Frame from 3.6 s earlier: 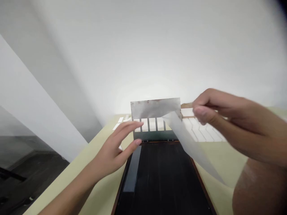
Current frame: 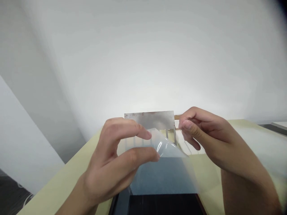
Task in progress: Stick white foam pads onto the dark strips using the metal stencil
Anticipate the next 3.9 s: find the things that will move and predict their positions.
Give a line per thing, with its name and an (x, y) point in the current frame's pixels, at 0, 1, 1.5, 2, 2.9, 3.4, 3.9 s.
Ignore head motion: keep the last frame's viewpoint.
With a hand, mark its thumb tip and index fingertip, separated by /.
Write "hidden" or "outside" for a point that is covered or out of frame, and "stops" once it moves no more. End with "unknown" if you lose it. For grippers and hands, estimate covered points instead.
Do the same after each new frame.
wide translucent pre-cut film sheet: (159, 167) (166, 160) (167, 158) (169, 153) (177, 149) (179, 154) (145, 176)
clear plastic backing sheet: (182, 158) (190, 148) (192, 142) (192, 135) (194, 129) (196, 127) (199, 138)
narrow translucent film strip: hidden hidden hidden hidden (147, 127) (152, 126) (181, 134)
left hand: (143, 141)/(155, 155) (144, 149)/(160, 163) (141, 151)/(151, 164) (136, 161)/(150, 170) (138, 166)/(150, 185) unknown
right hand: (183, 124)/(180, 131) (197, 114)/(196, 123) (199, 110)/(198, 118) (200, 107)/(200, 113) (202, 105)/(203, 112) (202, 105)/(201, 111) (213, 119)/(214, 123)

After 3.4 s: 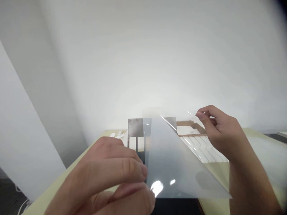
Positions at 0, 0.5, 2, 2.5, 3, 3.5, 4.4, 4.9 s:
wide translucent pre-cut film sheet: (177, 164) (140, 187) (152, 201) (149, 203) (149, 203) (149, 205) (150, 205) (152, 205)
clear plastic backing sheet: (195, 137) (199, 147) (215, 198) stops
narrow translucent film strip: (151, 134) (180, 143) (198, 195) stops
right hand: (200, 115)/(199, 121) (212, 129)/(213, 133) (154, 184)/(157, 168) (159, 196)/(166, 211) outside/(150, 192) outside/(151, 190) outside/(152, 191) (163, 209)/(157, 187)

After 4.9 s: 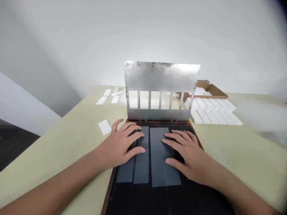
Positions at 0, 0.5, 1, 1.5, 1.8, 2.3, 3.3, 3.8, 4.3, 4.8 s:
left hand: (143, 148)/(143, 138) (142, 146)/(143, 137) (145, 197)/(161, 163) (143, 196)/(161, 164) (143, 195)/(161, 164) (140, 198)/(159, 165) (143, 179)/(156, 150) (144, 179)/(157, 150) (144, 176)/(156, 147) (144, 177)/(156, 148)
right hand: (169, 159)/(163, 141) (169, 157)/(163, 141) (167, 161)/(164, 139) (167, 161)/(164, 139) (167, 162)/(164, 139) (168, 163)/(164, 140) (168, 165)/(165, 140) (169, 162)/(164, 139) (169, 161)/(164, 139) (168, 164)/(165, 138)

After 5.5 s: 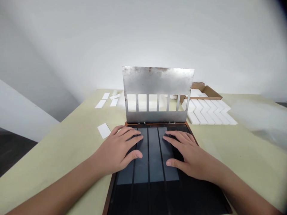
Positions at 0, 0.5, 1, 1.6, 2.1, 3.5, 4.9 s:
clear plastic backing sheet: (222, 151) (222, 151) (228, 158) (249, 151) hidden hidden hidden
narrow translucent film strip: (209, 148) (209, 148) (209, 148) (217, 145) (165, 141) hidden hidden
left hand: (142, 153)/(144, 139) (139, 147)/(143, 136) (134, 133)/(141, 127) unknown
right hand: (167, 161)/(163, 138) (226, 134)/(219, 123) (214, 148)/(213, 139) (236, 123)/(233, 131) (210, 86)/(204, 105) unknown

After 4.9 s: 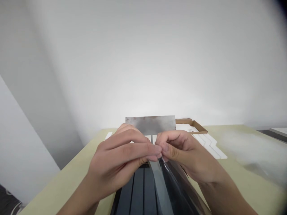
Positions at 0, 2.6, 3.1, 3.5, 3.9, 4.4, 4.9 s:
clear plastic backing sheet: (182, 185) outside outside (279, 160) stops
narrow translucent film strip: (161, 185) hidden hidden hidden (174, 162) (175, 167) (178, 185)
right hand: (158, 145)/(161, 159) (250, 157)/(255, 153) (251, 153)/(255, 149) (225, 137)/(226, 134) (182, 155)/(167, 148) (181, 171)/(173, 171) (188, 210)/outside

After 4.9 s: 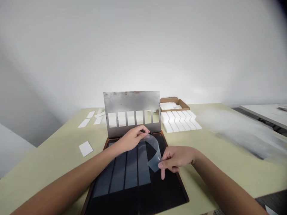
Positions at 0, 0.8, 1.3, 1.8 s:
narrow translucent film strip: (155, 152) (160, 156) (156, 155) (161, 157)
left hand: (149, 134)/(150, 132) (150, 139)/(151, 136) (150, 137)/(151, 134) (156, 162)/(159, 156)
right hand: (159, 168)/(163, 181) (162, 132)/(160, 133) (154, 154)/(158, 156) (158, 147)/(162, 145)

